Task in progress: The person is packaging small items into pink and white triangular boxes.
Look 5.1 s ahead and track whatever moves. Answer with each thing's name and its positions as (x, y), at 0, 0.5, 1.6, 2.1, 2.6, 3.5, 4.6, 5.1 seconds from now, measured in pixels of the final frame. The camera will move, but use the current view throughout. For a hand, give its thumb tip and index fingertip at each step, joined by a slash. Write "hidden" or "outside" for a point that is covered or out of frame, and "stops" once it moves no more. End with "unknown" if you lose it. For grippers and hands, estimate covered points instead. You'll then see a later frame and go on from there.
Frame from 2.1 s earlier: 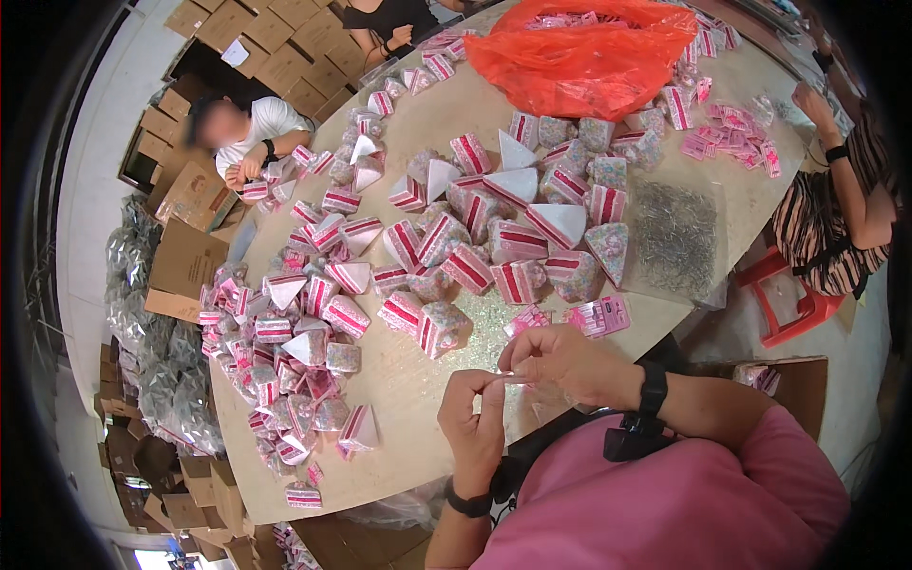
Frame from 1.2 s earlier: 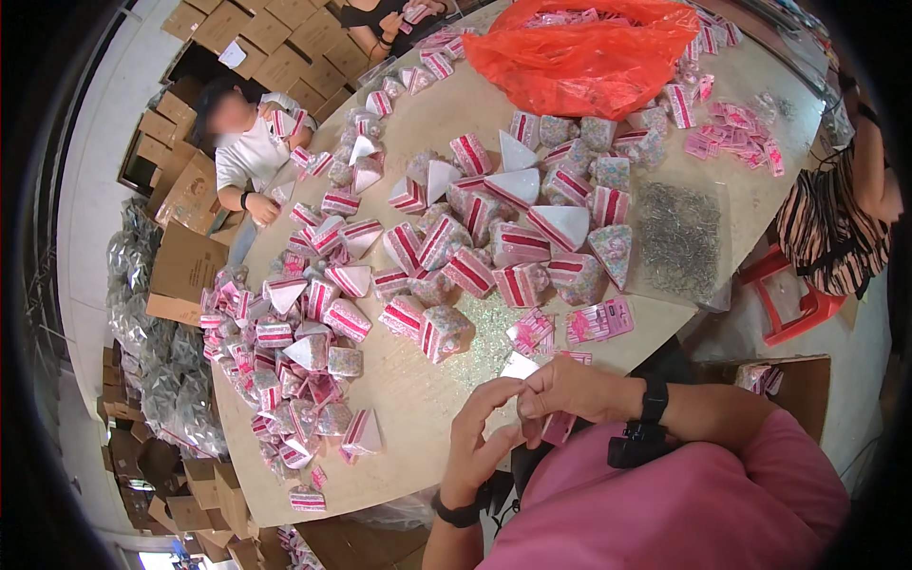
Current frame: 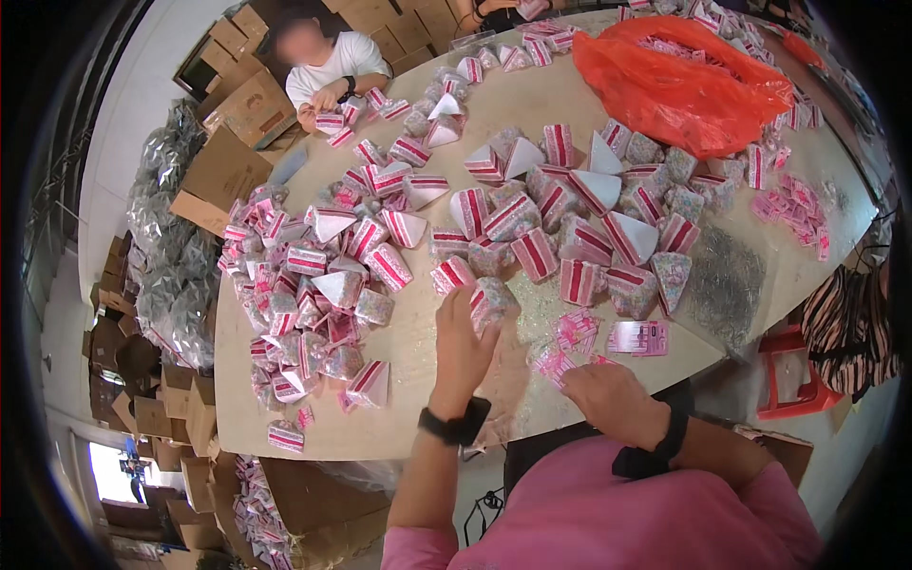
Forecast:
wrapped cake-slice toy: (490, 304) (471, 333) (499, 361) (500, 361) (499, 368) (503, 370) (517, 374) (515, 375)
left hand: (495, 320)/(474, 290) (487, 345)/(463, 323) (534, 388)/(462, 341) (538, 389)/(461, 346) (526, 394)/(462, 358) (532, 391)/(484, 355) (536, 396)/(496, 364) (534, 398)/(477, 362)
right hand: (571, 396)/(575, 390) (567, 385)/(566, 377) (547, 400)/(549, 385) (548, 392)/(548, 382) (554, 386)/(552, 380) (550, 377)/(554, 376) (545, 388)/(545, 380) (548, 381)/(549, 384)

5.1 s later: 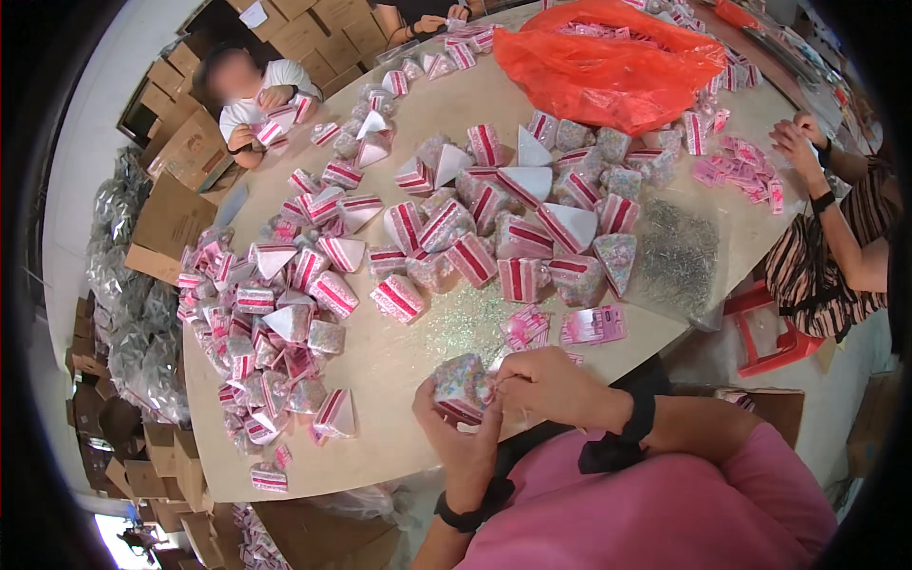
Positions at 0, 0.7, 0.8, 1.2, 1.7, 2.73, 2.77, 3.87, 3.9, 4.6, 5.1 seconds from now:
wrapped cake-slice toy: (462, 388) (463, 397) (453, 397) (428, 406) (412, 413) (264, 394) stops
pink paper tag: hidden hidden hidden hidden hidden (521, 366) (521, 365) hidden hidden (457, 363) (456, 378)
left hand: (494, 404)/(429, 378) (491, 408)/(432, 386) (493, 409)/(433, 386) (504, 404)/(445, 379) (493, 407)/(433, 383) (530, 385)/(503, 351) (530, 383)/(502, 348) (449, 364)/(423, 341) (449, 365)/(424, 341) (424, 358)/(454, 343) (428, 371)/(464, 355)
right hand: (502, 386)/(505, 388) (504, 389)/(508, 384) (503, 388)/(504, 380) (498, 384)/(496, 370) (497, 391)/(496, 384) (679, 279)/(681, 265) (677, 281)/(679, 268) (681, 248)/(680, 248) (682, 248)/(681, 248) (685, 237)/(680, 232) (561, 336)/(553, 330)

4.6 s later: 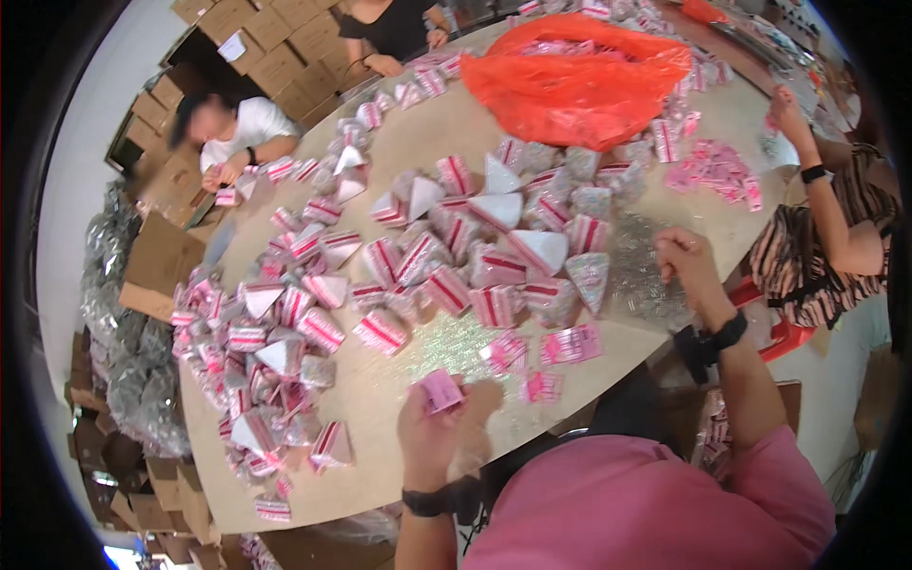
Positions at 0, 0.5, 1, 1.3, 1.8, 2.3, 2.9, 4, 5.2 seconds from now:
wrapped cake-slice toy: (382, 332) (382, 332) (382, 332) (382, 332) (382, 332) (382, 332) (382, 332) (382, 332) (431, 387)
pink paper tag: (440, 390) (438, 406) (450, 408) (465, 410) (500, 403) (508, 425) (517, 449) hidden hidden
left hand: (409, 388)/(436, 371) (411, 400)/(443, 384) (420, 401)/(455, 377) (433, 403)/(470, 382) (479, 414)/(462, 397) (464, 407)/(464, 408) (480, 439)/(478, 413) (474, 404)/(477, 407) (430, 420)/(429, 382)
right hand: (657, 249)/(653, 245) (533, 361)/(525, 355) (499, 380)/(499, 380) (493, 381)/(489, 375) (487, 385)/(489, 383) (479, 398)/(471, 398) (492, 426)/(497, 435) (511, 423)/(510, 413) (470, 411)/(460, 407)

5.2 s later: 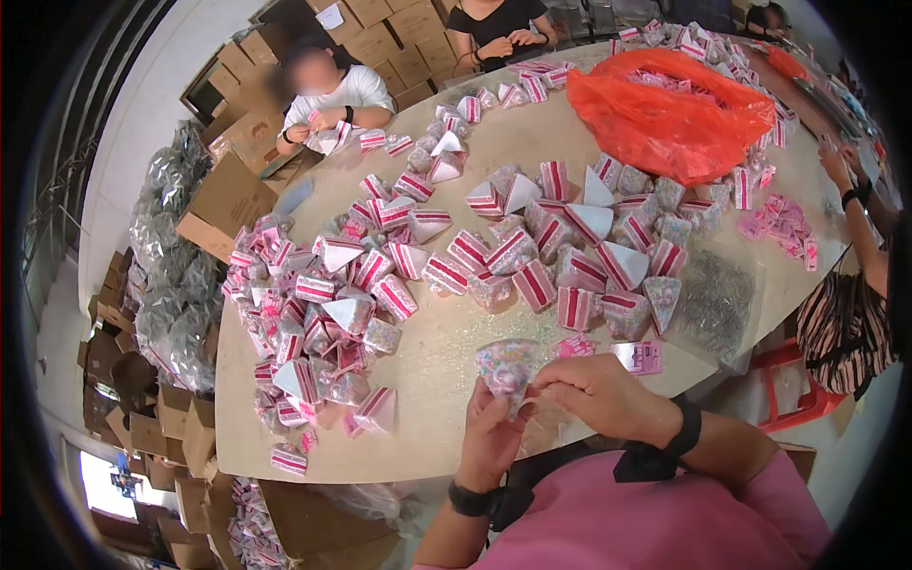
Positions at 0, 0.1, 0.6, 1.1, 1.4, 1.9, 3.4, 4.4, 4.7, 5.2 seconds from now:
wrapped cake-slice toy: (506, 368) (505, 368) (498, 372) (501, 377) (499, 385) (507, 384) (519, 391) (326, 284) stops
pink paper tag: hidden hidden hidden hidden hidden hidden hidden (604, 390) (598, 379) (568, 373)
left hand: (502, 397)/(504, 363) (511, 401)/(498, 363) (524, 399)/(483, 367) (532, 401)/(481, 370) (531, 405)/(469, 381) (536, 402)/(480, 376) (537, 402)/(501, 378) (590, 407)/(592, 386) (591, 396)/(592, 369) (572, 382)/(559, 357)
right hand: (551, 392)/(539, 388) (549, 394)/(537, 390) (546, 401)/(541, 389) (552, 400)/(550, 388) (564, 406)/(558, 393) (559, 394)/(559, 388) (545, 393)/(541, 361) (707, 327)/(710, 320) (710, 314)/(715, 311) (724, 297)/(723, 294)

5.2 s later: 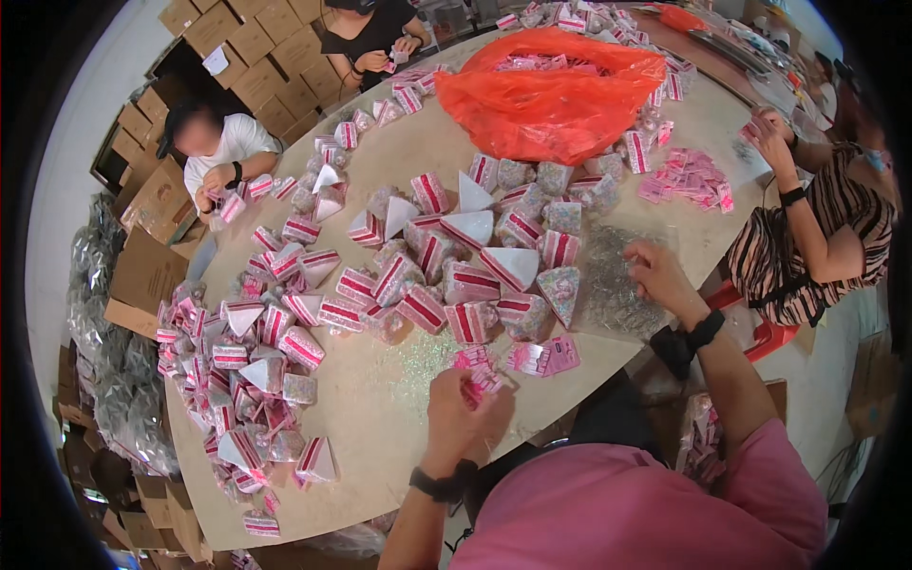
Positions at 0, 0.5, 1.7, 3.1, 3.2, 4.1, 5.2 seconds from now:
wrapped cake-slice toy: (422, 308) (422, 308) (422, 308) (422, 308) (422, 308) (422, 308) (428, 375)
pink paper tag: (480, 388) (418, 381) (458, 411) (519, 449) (521, 451) hidden hidden
left hand: (488, 394)/(467, 374) (398, 382)/(420, 364) (443, 412)/(462, 398) (467, 452)/(476, 397) (469, 448)/(471, 408) (456, 404)/(456, 408) (404, 408)/(427, 384)
right hand: (633, 271)/(631, 267) (635, 261)/(633, 260) (484, 375)/(483, 376) (468, 429)/(471, 436) (471, 434)/(476, 441) (493, 419)/(495, 413) (476, 403)/(465, 392)

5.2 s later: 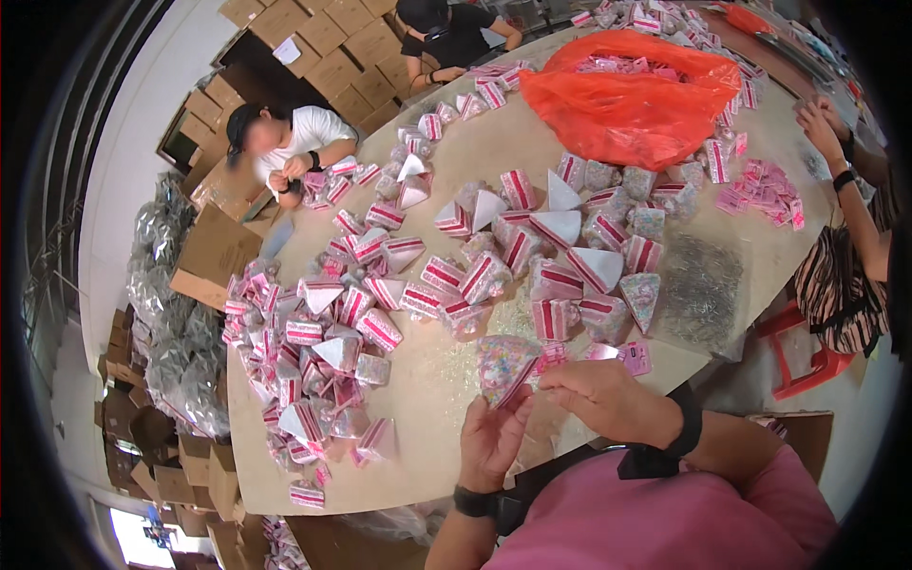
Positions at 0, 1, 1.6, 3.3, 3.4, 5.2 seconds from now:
wrapped cake-slice toy: (506, 368) (491, 383) (496, 387) (498, 404) (500, 402) hidden
left hand: (480, 397)/(505, 377) (527, 408)/(483, 379) (533, 410)/(479, 386) (509, 420)/(482, 405) (495, 419)/(477, 406) (540, 401)/(530, 377)
right hand: (555, 399)/(546, 386) (548, 405)/(542, 395) (553, 408)/(551, 398) (541, 410)/(538, 386) (545, 410)/(541, 386) (701, 313)/(703, 310)

